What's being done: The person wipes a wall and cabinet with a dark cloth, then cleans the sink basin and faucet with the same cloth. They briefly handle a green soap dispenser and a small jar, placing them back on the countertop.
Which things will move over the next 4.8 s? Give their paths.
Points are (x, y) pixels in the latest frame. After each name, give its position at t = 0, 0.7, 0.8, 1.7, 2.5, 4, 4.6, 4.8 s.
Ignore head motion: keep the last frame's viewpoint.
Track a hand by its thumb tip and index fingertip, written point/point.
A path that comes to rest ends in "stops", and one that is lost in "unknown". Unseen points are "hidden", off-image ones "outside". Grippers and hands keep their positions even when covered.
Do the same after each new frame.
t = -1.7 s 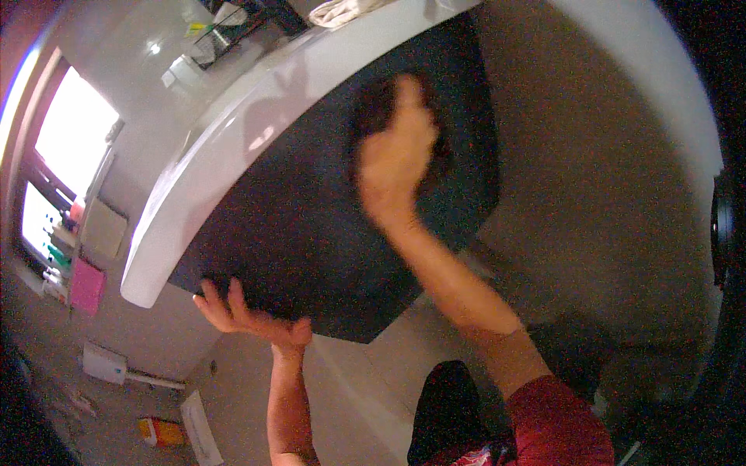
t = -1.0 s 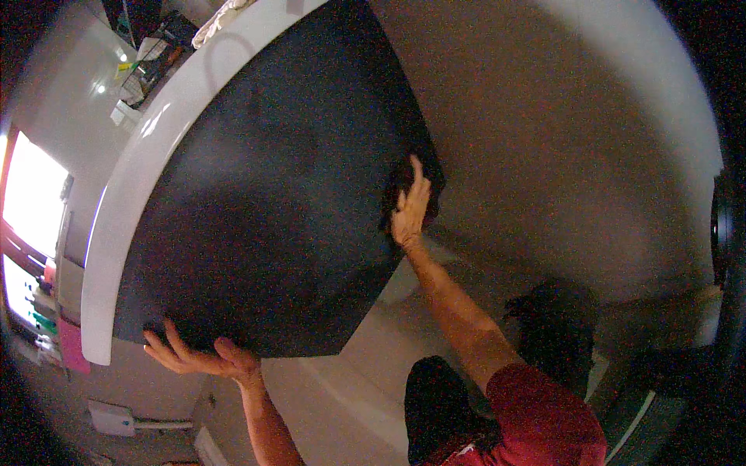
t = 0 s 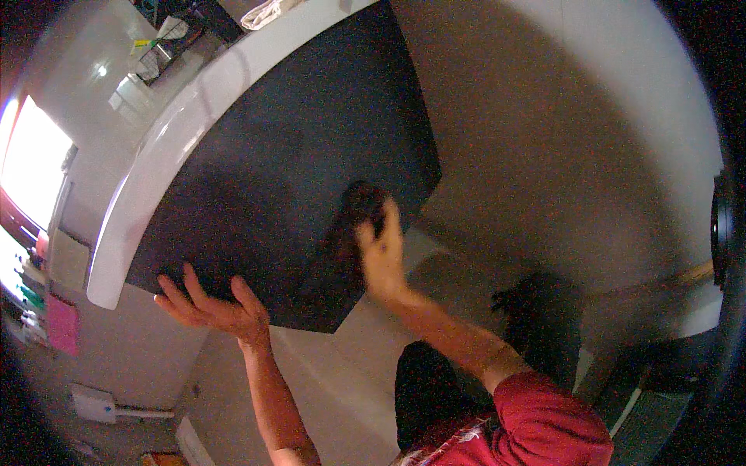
dark brown cloth: (359, 219) (313, 291) (321, 246) (470, 74) (501, 6) hidden hidden hidden
left hand: (236, 276)/(184, 265) (246, 321)/(198, 307) (247, 314)/(203, 302) (258, 278)/(228, 274) (246, 285)/(216, 285) (324, 155)/(286, 119) (321, 156)/(296, 125) (324, 153)/(296, 118)
right hand: (361, 233)/(376, 208) (304, 310)/(278, 302) (321, 264)/(297, 252) (454, 95)/(431, 82) (472, 29)/(440, 2) outside unknown

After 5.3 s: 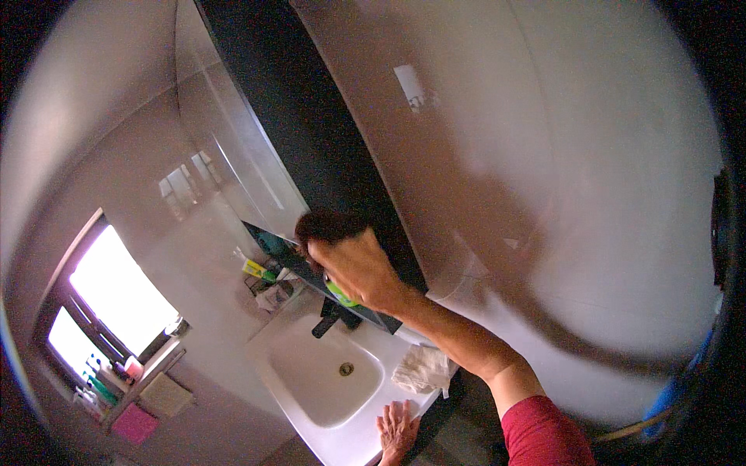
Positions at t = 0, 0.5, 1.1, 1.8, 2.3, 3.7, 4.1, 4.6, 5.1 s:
dark brown cloth: (332, 230) (311, 105) (360, 165) (365, 138) (355, 233) (423, 292) (395, 332) (417, 348) (384, 404)
left hand: (420, 420)/(407, 402) (423, 419)/(410, 402) (420, 418)/(410, 402) (420, 421)/(409, 404) (423, 420)/(409, 404) (420, 418)/(407, 400) (420, 418)/(408, 401) (420, 417)/(405, 400) (372, 436)/(362, 432)
right hand: (324, 262)/(307, 239) (280, 115)/(269, 85) (336, 178)/(314, 150) (333, 156)/(338, 116) (342, 260)/(325, 246) (405, 293)/(414, 267) (381, 351)/(360, 335) (399, 370)/(391, 363) (382, 411)/(378, 402)

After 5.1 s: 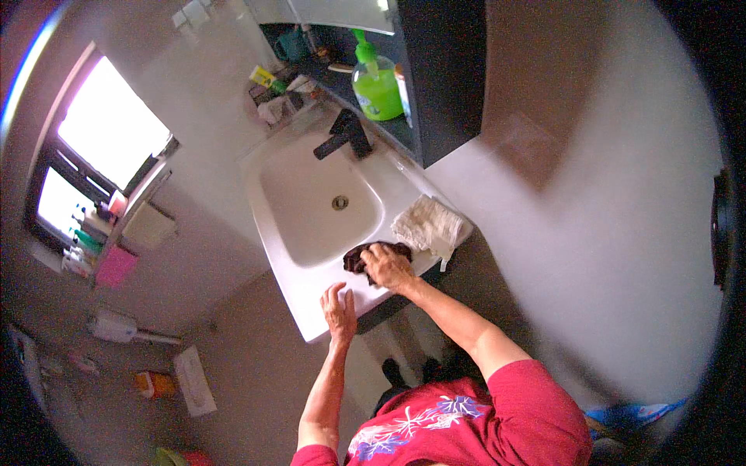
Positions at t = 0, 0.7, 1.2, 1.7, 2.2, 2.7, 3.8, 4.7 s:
dark brown cloth: (373, 256) (409, 287) (446, 220) (400, 198) (436, 211) (387, 257) (435, 230) (417, 259)
white cloth: (428, 226) (435, 208) (387, 252) (388, 253) (380, 257) (280, 285) (332, 275) (321, 283)
left hand: (350, 291)/(341, 284) (432, 239)/(431, 218) (385, 288)/(382, 267) (382, 290)/(378, 269) (376, 284)/(373, 268) (276, 302)/(275, 300) (346, 288)/(319, 269) (391, 114)/(368, 86)
right hand: (368, 264)/(367, 252) (419, 287)/(419, 277) (422, 231)/(426, 213) (371, 210)/(370, 196) (421, 225)/(426, 205) (364, 276)/(361, 253) (418, 248)/(412, 232) (400, 276)/(395, 262)

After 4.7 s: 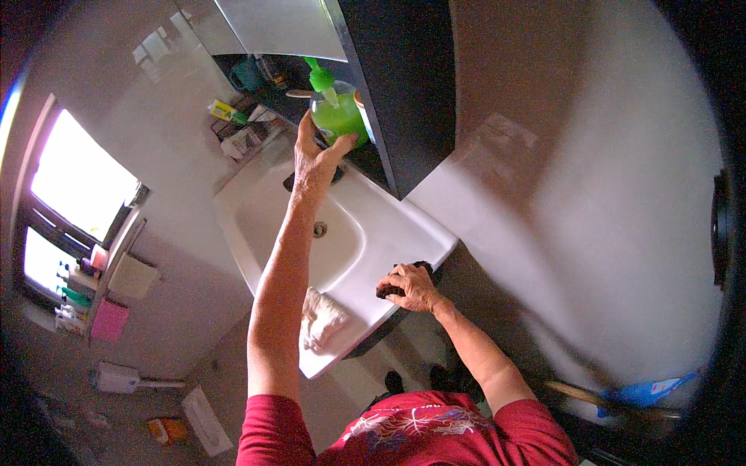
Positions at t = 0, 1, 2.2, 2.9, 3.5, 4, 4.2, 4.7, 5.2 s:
dark brown cloth: (404, 278) (341, 264) (379, 316) (362, 331) (366, 355) (347, 365) (358, 379) (376, 331) (351, 370)
green soap dispenser: (336, 112) (301, 269) (354, 346) (315, 356) (330, 391) (311, 379) (317, 384) (323, 371) (327, 398)
left hand: (352, 136)/(324, 109) (337, 275)/(301, 252) (384, 363)/(346, 312) (354, 371)/(325, 312) (371, 403)/(312, 317) (364, 389)/(316, 332) (363, 400)/(326, 343) (373, 383)/(323, 328) (374, 409)/(320, 340)
right hand: (390, 299)/(382, 286) (336, 276)/(339, 255) (378, 304)/(365, 291) (364, 338)/(364, 314) (348, 345)/(334, 340) (348, 382)/(341, 353) (358, 387)/(354, 361) (380, 327)/(372, 314) (355, 376)/(340, 366)

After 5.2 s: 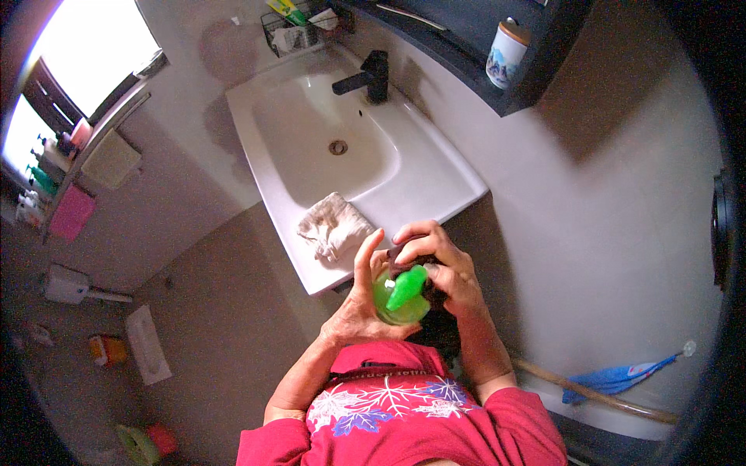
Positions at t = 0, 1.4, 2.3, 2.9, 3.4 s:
dark brown cloth: (422, 268) (395, 243) (398, 235) (390, 218) (419, 276)
green soap dispenser: (401, 295) (360, 267) (325, 245) (381, 255) (415, 177)
left hand: (417, 329)/(378, 232) (389, 306)/(352, 234) (357, 287)/(309, 209) (400, 285)/(364, 223) (436, 198)/(382, 142)
right hand: (427, 274)/(407, 262) (413, 248)/(391, 230) (404, 247)/(412, 223) (419, 239)/(410, 220) (434, 268)/(419, 259)

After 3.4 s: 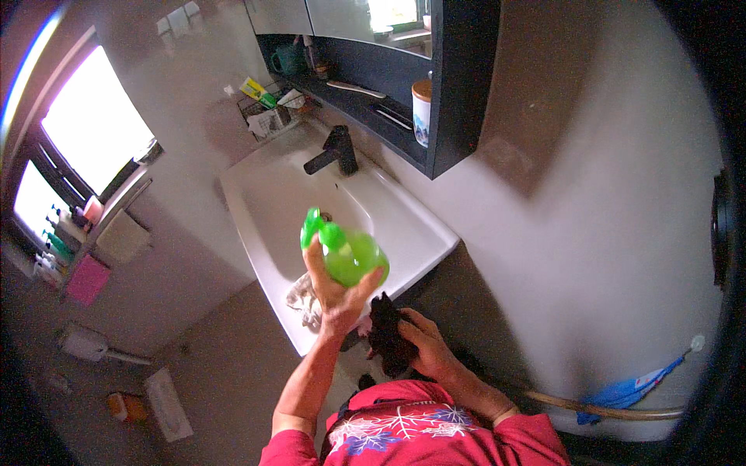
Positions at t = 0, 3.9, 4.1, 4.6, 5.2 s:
dark brown cloth: (389, 333) (357, 262) (377, 258) (408, 293) (435, 306)
green soap dispenser: (352, 256) (380, 97) stops
left hand: (379, 268)/(326, 228) outside/(79, 434) (282, 259)/(270, 238) (430, 131)/(405, 99) (427, 140)/(410, 98)
right hand: (400, 326)/(387, 319) (390, 265)/(383, 244) (376, 275)/(372, 255) (415, 302)/(415, 292) (438, 301)/(440, 292)

